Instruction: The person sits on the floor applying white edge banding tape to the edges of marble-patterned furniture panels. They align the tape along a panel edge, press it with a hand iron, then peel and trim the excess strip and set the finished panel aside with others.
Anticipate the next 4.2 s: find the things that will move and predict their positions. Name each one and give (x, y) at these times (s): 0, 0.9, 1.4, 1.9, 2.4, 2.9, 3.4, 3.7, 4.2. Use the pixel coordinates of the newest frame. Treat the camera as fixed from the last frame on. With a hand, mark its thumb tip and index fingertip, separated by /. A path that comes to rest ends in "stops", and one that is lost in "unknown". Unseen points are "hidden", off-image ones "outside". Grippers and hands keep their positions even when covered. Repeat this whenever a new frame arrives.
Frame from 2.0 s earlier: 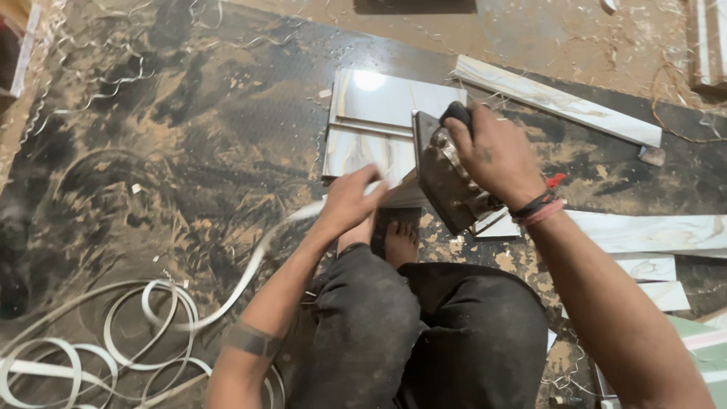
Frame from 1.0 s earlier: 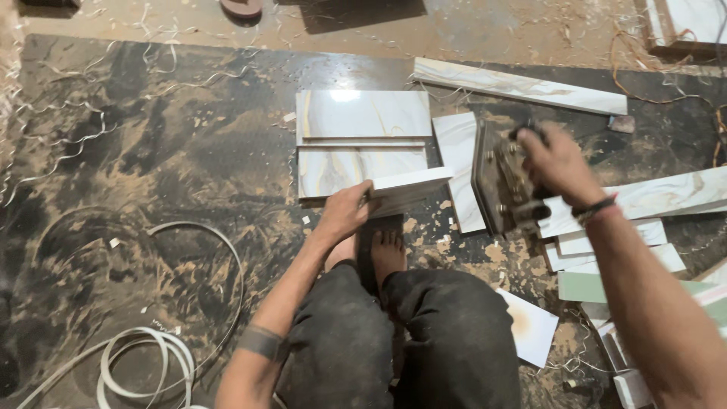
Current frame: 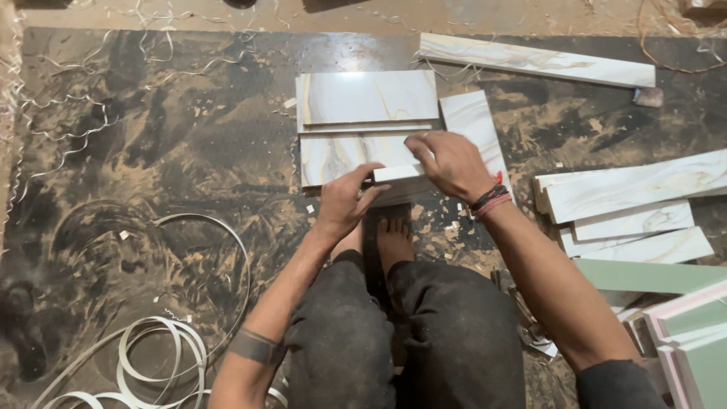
marble-patterned rectangular panel: (403, 184) (407, 181) (417, 188) (421, 190) (458, 245) (498, 194) (484, 154) (479, 148) (479, 148)
left hand: (386, 184)/(379, 164) (388, 184)/(382, 177) (388, 193)/(382, 182) (402, 209)/(406, 182) (395, 243)/(401, 222) (380, 251)/(384, 240) (359, 243)/(360, 234) (300, 254)/(306, 237) (253, 232)/(237, 227)
right hand: (411, 140)/(413, 130) (337, 152)/(347, 131) (335, 158)/(346, 137) (438, 184)/(436, 166) (493, 274)/(491, 261) (516, 239)/(514, 224) (491, 192)/(482, 190) (473, 190)/(488, 181) (398, 145)/(409, 98)

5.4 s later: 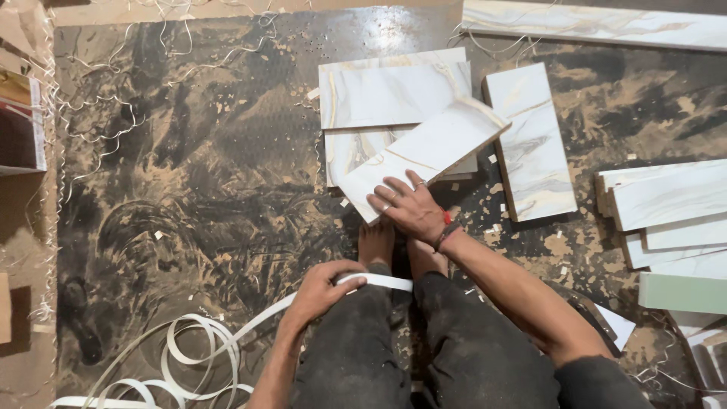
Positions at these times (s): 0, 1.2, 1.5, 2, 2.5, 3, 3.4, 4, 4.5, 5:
metal hand iron with black handle: (593, 324) hidden hidden hidden (573, 313) (569, 238) (515, 193) (441, 196) (404, 201) (402, 202)
long coiled white edge banding tape: (207, 350) outside outside outside outside outside outside outside outside outside
marble-patterned rectangular panel: (424, 157) (422, 194) (421, 194) (421, 194) (420, 196) (418, 196) (403, 202) (391, 201) (385, 200) (391, 202)
left hand: (360, 280)/(359, 271) (401, 207)/(404, 184) (404, 206)/(407, 180) (410, 201)/(410, 193) (413, 201)/(413, 192) (413, 199)/(414, 191) (412, 197)/(414, 189) (390, 199)/(364, 146) (386, 195)/(354, 137) (388, 179)/(392, 188)
right hand: (382, 207)/(365, 192) (464, 199)/(474, 163) (467, 187)/(463, 172) (468, 187)/(466, 165) (571, 307)/(580, 303) (620, 210)/(594, 200) (510, 117)/(520, 113) (435, 115)/(455, 109) (396, 115)/(420, 97) (401, 116)/(426, 103)

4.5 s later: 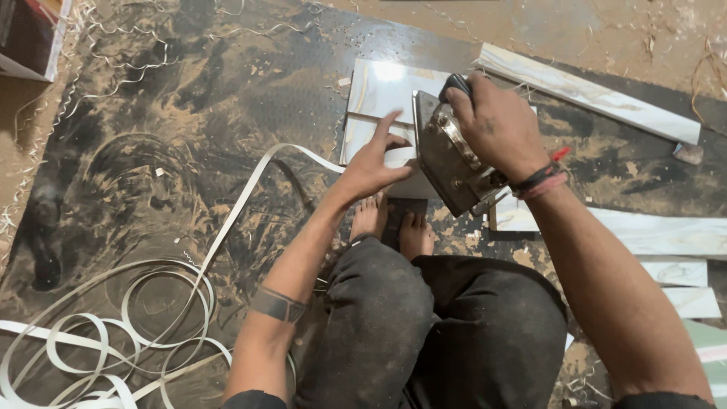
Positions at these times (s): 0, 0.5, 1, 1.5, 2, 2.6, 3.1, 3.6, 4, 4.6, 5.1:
metal hand iron with black handle: (452, 152) (453, 150) (454, 147) (464, 147) (535, 154) (532, 319) (561, 330) stops
long coiled white edge banding tape: (187, 295) (185, 297) (183, 295) (194, 288) (201, 287) (229, 277) (237, 271) (230, 269) (240, 264) (220, 283) (219, 279)
marble-patterned rectangular panel: (403, 177) (406, 181) (404, 178) (409, 178) (422, 168) (445, 172) (441, 170) (432, 176) (430, 169) (430, 172) (434, 180)
left hand: (412, 166)/(399, 112) (417, 154)/(414, 166) (404, 164)/(407, 152) (408, 165)/(400, 149) (411, 169)/(417, 151) (416, 169)/(419, 159) (477, 161)/(471, 111) (504, 208)/(517, 162) (445, 179)/(444, 126) (453, 142)/(434, 125) (531, 159)/(502, 137)
right hand: (452, 92)/(468, 87) (455, 94)/(471, 93) (451, 92)/(466, 87) (448, 95)/(465, 91) (525, 102)/(545, 97) (514, 305)/(517, 292) (444, 186)/(461, 150) (434, 182)/(441, 157) (441, 176)/(449, 161) (439, 178)/(451, 167) (443, 176)/(449, 153)

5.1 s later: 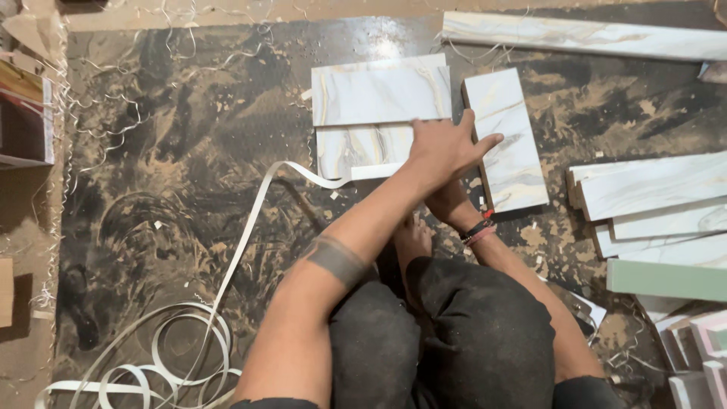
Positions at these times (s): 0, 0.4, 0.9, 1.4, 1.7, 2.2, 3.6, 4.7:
long coiled white edge banding tape: (204, 329) (207, 331) (193, 335) (187, 336) (185, 342) (183, 343) (179, 340) (204, 327)
marble-patterned rectangular panel: (403, 182) (389, 178) (392, 177) (393, 176) (391, 179) (393, 179) (387, 177) (403, 195)
left hand: (498, 139)/(467, 119) (422, 123)/(404, 129) (404, 97)/(404, 115) (405, 94)/(402, 108) (408, 98)/(406, 110) (413, 98)/(409, 109) (323, 98)/(348, 96) (347, 198)/(348, 186)
right hand: (411, 176)/(413, 150) (409, 183)/(414, 165) (456, 154)/(451, 152) (455, 150)/(454, 152) (458, 152)/(462, 159) (453, 157)/(469, 156) (402, 118)/(407, 117) (470, 199)/(471, 182)

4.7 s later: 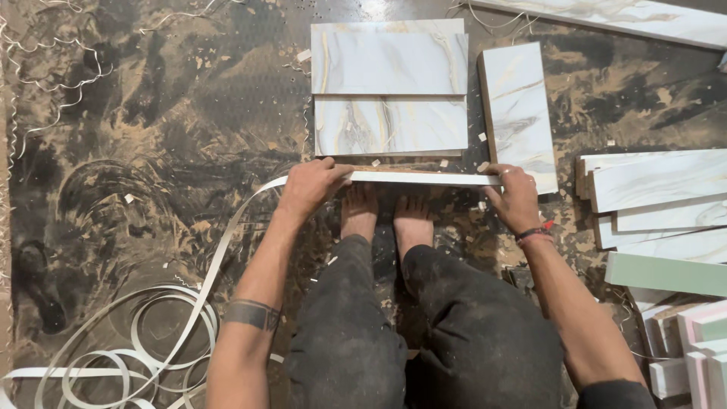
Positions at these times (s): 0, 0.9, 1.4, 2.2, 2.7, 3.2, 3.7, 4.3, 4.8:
metal hand iron with black handle: (520, 286) (520, 286) (542, 296) (525, 187) (464, 175) (513, 178) (432, 174) (478, 173) (517, 170)
long coiled white edge banding tape: (187, 318) (203, 305) (212, 299) (196, 311) (192, 317) (193, 317) (184, 324) stops
marble-patterned rectangular panel: (409, 178) (434, 180) (427, 181) (411, 177) (410, 180) (411, 180) (403, 178) (402, 193) (406, 190)
left hand: (349, 179)/(349, 166) (409, 189)/(417, 179) (409, 184)/(410, 178) (412, 179)/(410, 173) (412, 179)/(409, 175) (411, 181)/(406, 176) (352, 182)/(350, 178) (353, 197)/(361, 192) (356, 199)/(359, 192)
right hand: (480, 186)/(483, 169) (471, 186)/(476, 171) (548, 275)/(554, 278) (547, 151)/(546, 165) (471, 143)/(481, 151) (529, 143)/(535, 146) (438, 139)/(450, 145) (489, 144)/(497, 144) (533, 136)/(534, 138)

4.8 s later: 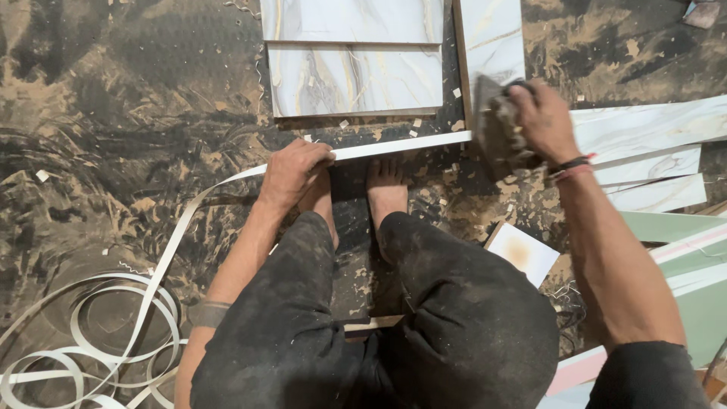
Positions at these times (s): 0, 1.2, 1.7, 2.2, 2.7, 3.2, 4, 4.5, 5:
metal hand iron with black handle: (502, 127) (518, 121) (377, 144) (331, 151) (330, 152) (333, 153) (425, 134) (537, 162) (515, 257)
long coiled white edge banding tape: (139, 316) (130, 321) (122, 333) (114, 340) (116, 339) (112, 330) (122, 324) (150, 297) (142, 316)
marble-patterned rectangular panel: (381, 152) (383, 151) (398, 148) (398, 147) (398, 145) (398, 146) (405, 152) (407, 146) (406, 146)
left hand: (326, 164)/(329, 156) (323, 161)/(319, 158) (321, 159)/(317, 149) (318, 151)/(311, 152) (322, 148)/(313, 150) (319, 160)/(317, 139) (319, 157)/(321, 141) (320, 163)/(319, 142) (322, 152)/(323, 146)
right hand: (514, 89)/(514, 92) (542, 80)/(540, 88) (379, 111)/(386, 108) (335, 122)/(346, 116) (332, 119)/(345, 111) (332, 123)/(346, 119) (432, 106)/(440, 101) (547, 136)/(546, 146) (513, 236)/(524, 227)

